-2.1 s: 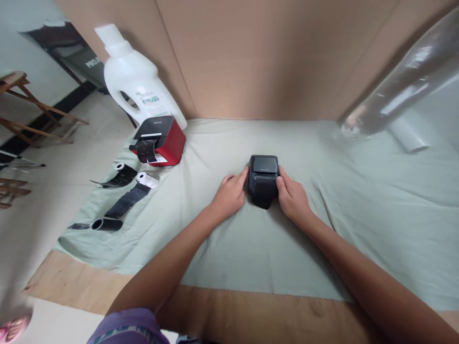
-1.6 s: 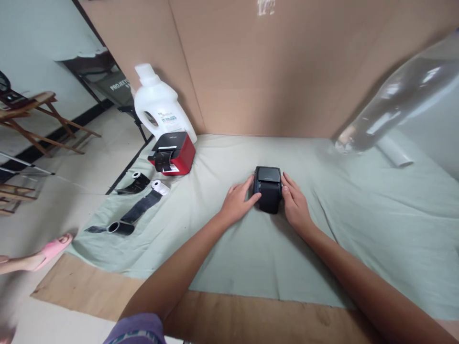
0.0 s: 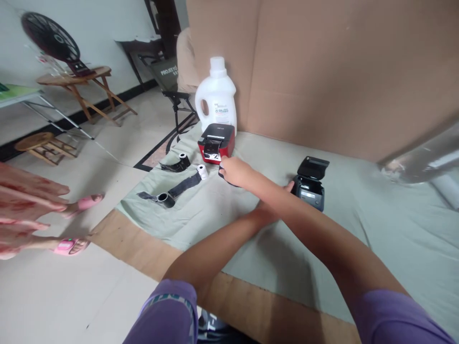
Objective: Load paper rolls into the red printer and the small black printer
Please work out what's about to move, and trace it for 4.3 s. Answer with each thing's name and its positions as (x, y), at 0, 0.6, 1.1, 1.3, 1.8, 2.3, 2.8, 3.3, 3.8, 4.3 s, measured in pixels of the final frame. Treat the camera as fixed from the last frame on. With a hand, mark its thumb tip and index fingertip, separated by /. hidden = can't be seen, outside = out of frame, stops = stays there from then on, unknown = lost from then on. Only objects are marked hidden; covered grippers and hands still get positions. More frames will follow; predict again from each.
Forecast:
small black printer: (309, 190) (309, 190) (309, 190) (309, 190) (309, 190) (309, 190) (309, 190) (309, 194) (308, 195) (404, 200)
thin black roll with hollow core: (166, 200) (162, 198) (260, 191) (320, 186) (311, 185) (311, 187) (312, 190) hidden hidden hidden
left hand: (299, 202)/(293, 182) (302, 201)/(296, 183) (300, 198)/(299, 188) (299, 202)/(297, 186) (298, 202)/(296, 183) (297, 202)/(296, 182) (300, 206)/(306, 193) (298, 205)/(302, 182) (300, 209)/(296, 184) (394, 216)/(385, 189)
right hand: (223, 170)/(224, 168) (158, 202)/(164, 197) (258, 198)/(260, 187) (319, 191)/(319, 184) (315, 188)/(311, 181) (316, 193)/(311, 190) (327, 165)/(321, 161) (319, 191)/(317, 178) (320, 205)/(318, 186) (401, 218)/(418, 196)

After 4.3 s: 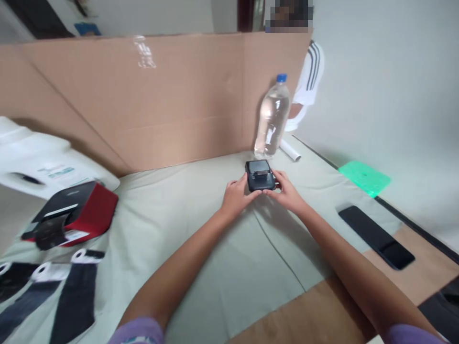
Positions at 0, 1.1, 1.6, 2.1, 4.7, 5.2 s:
small black printer: (260, 176) (277, 172) stops
red printer with black lid: (75, 213) (75, 213) (76, 211) (193, 198) (202, 203) (204, 204)
white-ended roll with wide black strip: (50, 232) (50, 232) (67, 226) (193, 219) outside (17, 285)
left hand: (260, 192)/(250, 173) (20, 219)/(22, 223) (44, 216)/(51, 209) (178, 211)/(171, 191) outside/(13, 264) (53, 270)/(47, 263)
right hand: (262, 191)/(265, 169) (143, 225)/(138, 212) unknown

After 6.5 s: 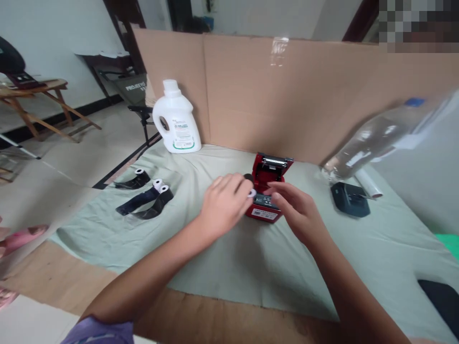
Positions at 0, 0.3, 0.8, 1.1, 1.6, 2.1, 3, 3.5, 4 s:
white-ended roll with wide black strip: (250, 191) (280, 192) (272, 184) (271, 187) (273, 196) (271, 197) (268, 199) (268, 199) (271, 206)
left hand: (248, 192)/(246, 190) (282, 191)/(284, 188) (269, 191)/(264, 174) (272, 213)/(275, 192) (265, 218)/(269, 201) unknown
right hand: (274, 192)/(267, 189) (277, 176)/(269, 179) (275, 187)/(270, 181) (273, 184)/(266, 181) (271, 184)/(271, 188) (288, 179)/(289, 183) (284, 193)/(281, 185) (283, 195)/(280, 186) (287, 195)/(280, 186)

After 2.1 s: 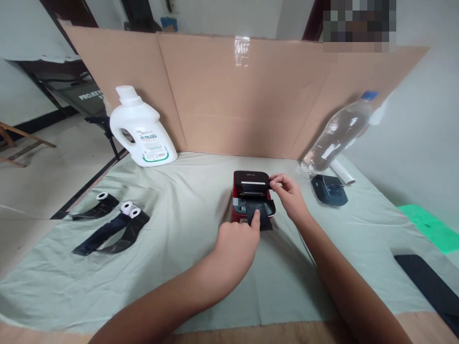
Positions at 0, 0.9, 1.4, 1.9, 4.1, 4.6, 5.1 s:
small black printer: (329, 190) (329, 190) (329, 190) (329, 190) (328, 188) (300, 189) (268, 190)
red printer with black lid: (252, 196) (253, 199) (253, 199) (254, 199) (149, 172) stops
white-ended roll with wide black strip: (256, 202) (253, 204) (253, 204) (257, 211) hidden hidden hidden
right hand: (269, 181)/(271, 185) (267, 196)/(264, 187) (267, 197)/(263, 188) (271, 197)/(263, 188) (319, 189)/(341, 175) unknown

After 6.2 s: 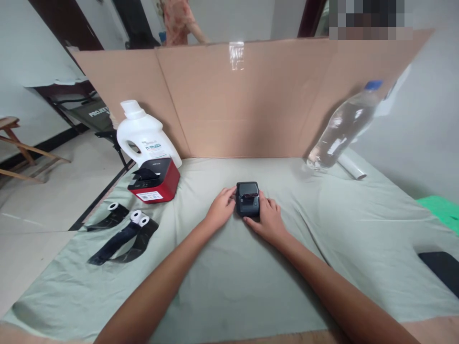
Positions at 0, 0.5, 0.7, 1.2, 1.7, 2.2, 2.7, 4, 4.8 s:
left hand: (233, 200)/(239, 187) (234, 202)/(240, 193) (231, 204)/(238, 194) (232, 205)/(238, 194) (232, 205)/(238, 194) (231, 203)/(239, 194) (232, 202)/(238, 189) (245, 193)/(249, 192) (242, 194)/(246, 191)
right hand: (247, 217)/(258, 191) (249, 215)/(257, 191) (249, 215)/(258, 191) (247, 214)/(257, 190) (242, 215)/(258, 193) (238, 212)/(259, 195) stops

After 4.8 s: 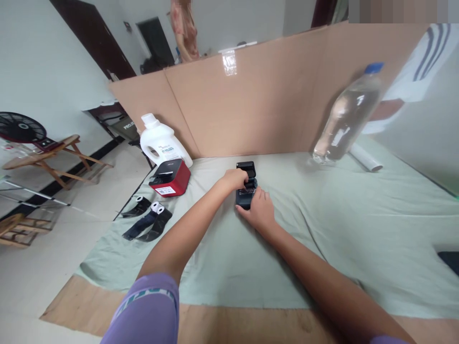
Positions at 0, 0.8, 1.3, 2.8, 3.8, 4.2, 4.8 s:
white-ended roll with long dark strip: (156, 207) hidden hidden (238, 193) (241, 182) (244, 187) (241, 194)
left hand: (243, 188)/(247, 186) (182, 201)/(186, 197) (158, 198)/(154, 193) (243, 196)/(239, 185) (245, 203)/(240, 193) (245, 203)/(241, 194) (247, 207)/(250, 207)
right hand: (240, 205)/(256, 187) (240, 204)/(257, 188) (240, 205)/(256, 188) (245, 196)/(237, 190) (251, 179)/(245, 177) (249, 184)/(246, 182) (247, 173)/(248, 170)

